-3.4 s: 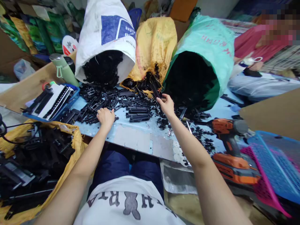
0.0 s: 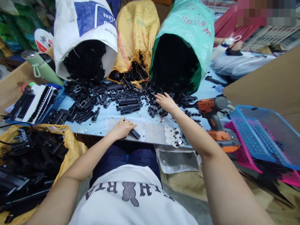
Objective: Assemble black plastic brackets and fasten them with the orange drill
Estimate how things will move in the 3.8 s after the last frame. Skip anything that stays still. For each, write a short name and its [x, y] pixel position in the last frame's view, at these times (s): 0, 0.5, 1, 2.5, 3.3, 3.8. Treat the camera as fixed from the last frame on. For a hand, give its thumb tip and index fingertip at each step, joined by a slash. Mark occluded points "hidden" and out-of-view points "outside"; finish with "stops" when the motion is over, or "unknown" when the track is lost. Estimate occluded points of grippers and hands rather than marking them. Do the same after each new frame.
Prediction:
long black plastic bracket bar: [134, 133] [141, 133] [140, 134] [136, 128] stops
small metal pin: hidden hidden hidden [146, 114] [145, 127] hidden
left hand: [130, 128]/[137, 127] [142, 135]/[142, 128] [141, 139]/[140, 129] [119, 126]/[125, 124] [123, 127]/[126, 125] [124, 129]/[127, 124]
right hand: [160, 101]/[155, 102] [148, 140]/[150, 137] [147, 137]/[149, 134] [147, 117]/[147, 117] [145, 127]/[147, 128] [146, 129]/[147, 129]

